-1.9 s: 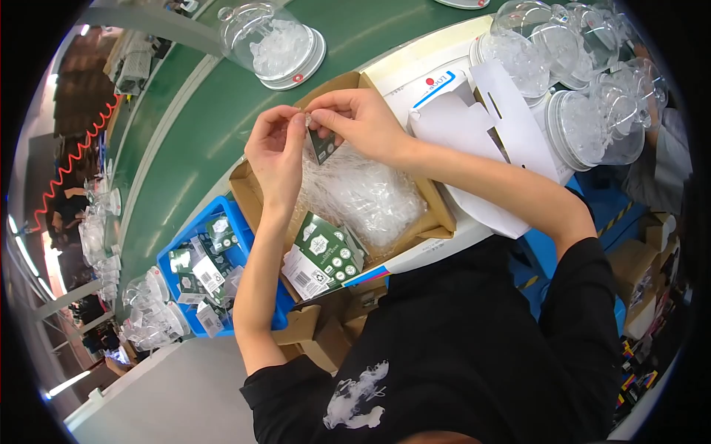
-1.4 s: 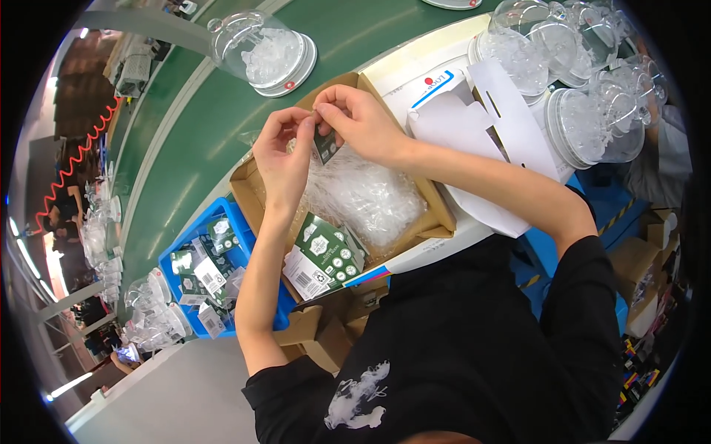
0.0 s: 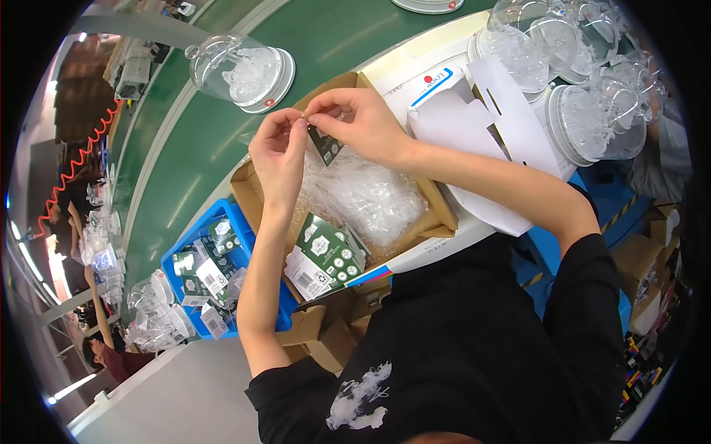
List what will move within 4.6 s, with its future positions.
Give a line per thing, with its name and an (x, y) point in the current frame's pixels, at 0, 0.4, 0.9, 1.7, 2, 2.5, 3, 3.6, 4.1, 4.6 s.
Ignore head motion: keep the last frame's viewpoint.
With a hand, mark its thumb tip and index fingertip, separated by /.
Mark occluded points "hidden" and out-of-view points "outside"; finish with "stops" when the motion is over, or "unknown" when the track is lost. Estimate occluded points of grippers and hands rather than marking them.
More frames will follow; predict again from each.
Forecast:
green and white folded hang tag: (324, 144) (322, 141) (328, 140) (334, 130) (337, 129) (265, 125) (181, 109) (176, 127) hidden hidden
left hand: (303, 120)/(302, 114) (306, 117)/(297, 101) (315, 115)/(302, 97) (318, 110)/(306, 99) (316, 103)/(304, 91) (241, 120)/(234, 97) (169, 101)/(162, 94) (165, 116)/(159, 108) (177, 105)/(175, 100) (169, 109)/(169, 107)
right hand: (314, 118)/(310, 115) (317, 113)/(311, 110) (328, 109)/(321, 106) (336, 105)/(334, 104) (335, 94)/(332, 96) (252, 71)/(255, 73) (174, 83)/(176, 78) (173, 96)/(181, 90) stops

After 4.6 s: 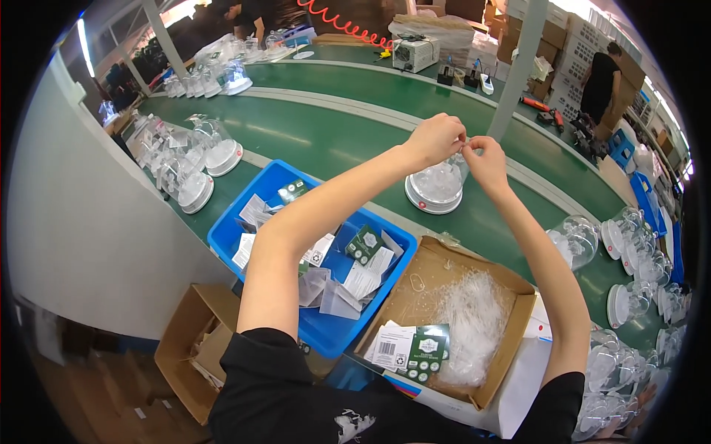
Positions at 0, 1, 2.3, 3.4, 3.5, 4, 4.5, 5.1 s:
clear dome ornament with white base: (437, 181) (437, 181) (407, 115) (448, 101) stops
green and white folded hang tag: hidden hidden (434, 92) hidden hidden (536, 151) stops
left hand: (461, 145)/(460, 143) (442, 138)/(447, 135) (421, 76)/(421, 72) (463, 144)/(474, 127) (447, 181)/(453, 171) (354, 255)/(361, 224) (349, 243)/(352, 219) (366, 224)/(380, 216)
right hand: (465, 146)/(470, 148) (445, 139)/(452, 142) (440, 252)/(447, 231) (424, 248)/(431, 216) (426, 247)/(432, 218) (431, 245)/(432, 234) (454, 270)/(451, 259) (459, 287)/(460, 263)

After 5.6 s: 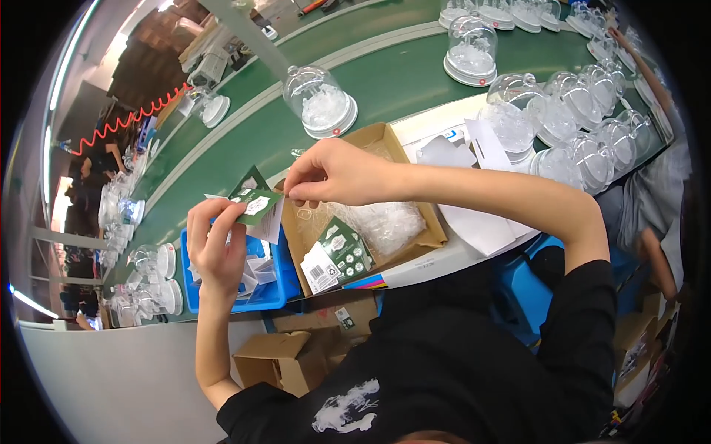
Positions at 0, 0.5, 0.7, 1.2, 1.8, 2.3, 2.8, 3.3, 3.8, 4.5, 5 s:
green and white folded hang tag: (258, 204) (243, 218) (260, 216) (259, 230) hidden hidden (309, 234) (289, 209) (265, 174) (256, 181) (241, 180)
left hand: (234, 220)/(239, 206) (228, 237)/(231, 225) (235, 235)/(239, 220) (238, 241)/(239, 231) (238, 235)/(236, 222) (233, 228)/(224, 213) (292, 227)/(289, 196) (283, 188)/(290, 184) (258, 156)/(263, 156) (255, 157)/(257, 155) (253, 165)/(252, 164)
right hand: (295, 195)/(291, 194) (298, 215)/(296, 202) (295, 223)/(285, 203) (297, 228)/(279, 215) (290, 206)/(284, 216) (296, 197)/(285, 207) (294, 211)/(289, 210) (289, 171)/(283, 170) (268, 136)/(268, 137) (257, 142)/(257, 142) (258, 151)/(254, 150)

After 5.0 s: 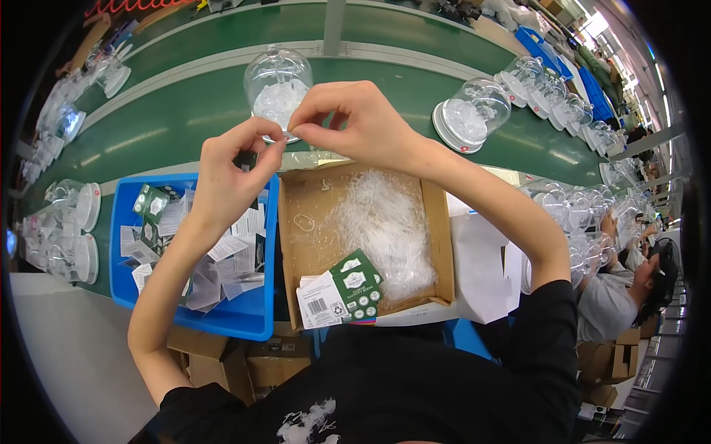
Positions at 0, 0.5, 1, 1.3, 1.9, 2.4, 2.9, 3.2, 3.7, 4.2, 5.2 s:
green and white folded hang tag: (253, 162) (286, 188) (289, 196) (291, 208) (283, 211) (238, 176) (200, 98) (191, 105) (200, 98) (182, 105) (165, 101)
left hand: (279, 146)/(278, 143) (280, 157)/(280, 150) (283, 164)/(283, 157) (285, 170)/(286, 165) (279, 177)/(281, 175) (237, 132)/(235, 115) (200, 62)/(202, 60) (203, 71)/(199, 78) (192, 67)/(195, 67) (185, 79)/(187, 71) (175, 86)/(178, 73)
right hand: (304, 133)/(297, 128) (303, 151)/(295, 146) (302, 153)/(298, 146) (299, 160)/(293, 152) (294, 170)/(288, 162) (261, 118)/(264, 116) (213, 62)/(218, 59) (210, 68)/(211, 68) (205, 71)/(207, 72) (199, 71)/(200, 72) (183, 83)/(189, 80)

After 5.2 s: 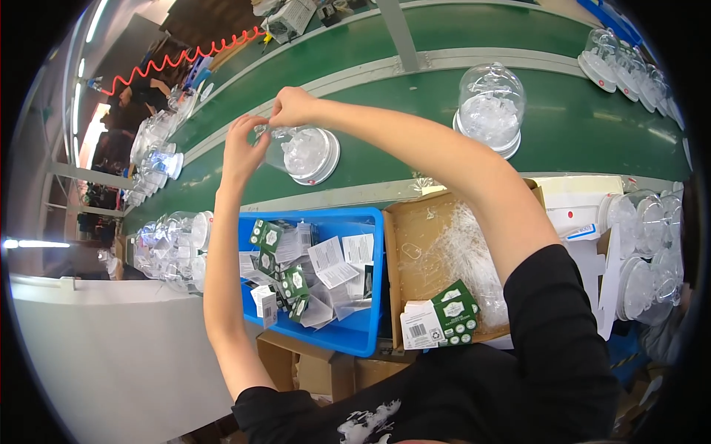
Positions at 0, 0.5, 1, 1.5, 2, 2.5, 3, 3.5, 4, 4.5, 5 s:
clear dome ornament with white base: (303, 152) (303, 152) (293, 148) (326, 47) (359, 42) (227, 113) stops
green and white folded hang tag: (260, 144) (256, 150) (252, 156) (285, 60) hidden hidden hidden hidden hidden hidden hidden
green and white folded hang tag: hidden hidden hidden hidden hidden hidden (321, 254) (527, 347) (556, 290) (504, 298) (498, 314)
left hand: (266, 131)/(265, 118) (266, 131)/(265, 127) (252, 129)/(254, 118) (282, 32)/(281, 27) (347, 18)/(339, 7) (357, 191)/(360, 181) (325, 262)/(323, 254) (492, 346)/(553, 350) (498, 333)/(503, 313) (497, 309)/(498, 292) (498, 317)/(491, 304)
right hand: (273, 125)/(278, 121) (268, 127)/(276, 126) (354, 136)/(354, 132) (557, 175)/(557, 169) (627, 204)/(626, 194) (636, 252)/(634, 244) (637, 319)/(636, 316) (525, 373)/(512, 299) (568, 306)/(562, 273) (560, 313)/(590, 286) (501, 339)/(508, 321)

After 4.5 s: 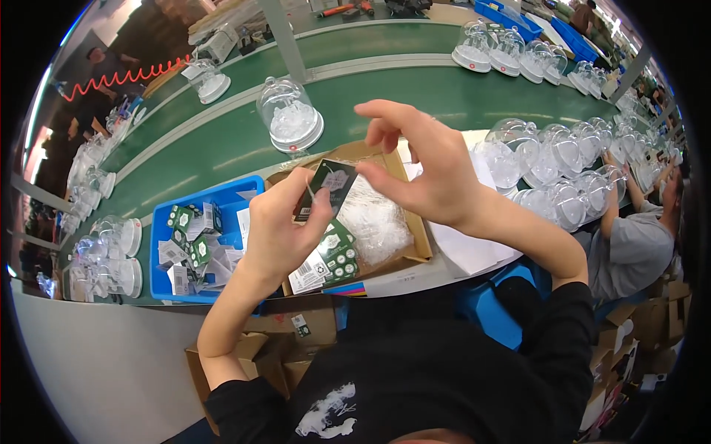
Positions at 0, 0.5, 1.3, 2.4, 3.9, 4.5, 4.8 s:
green and white folded hang tag: (329, 186) (329, 202) (298, 205) (249, 135) (221, 136) (213, 148) (214, 149)
left hand: (326, 197)/(321, 182) (340, 215)/(328, 203) (298, 214)/(300, 176) (243, 131)/(244, 116) (223, 110)/(222, 102) (218, 118)/(220, 104) (221, 118)/(223, 105)
right hand: (364, 167)/(358, 123) (334, 218)/(327, 192) (308, 171)/(301, 165) (258, 110)/(260, 117) (222, 109)/(234, 109) (217, 116)/(221, 115) (219, 121)/(224, 120)

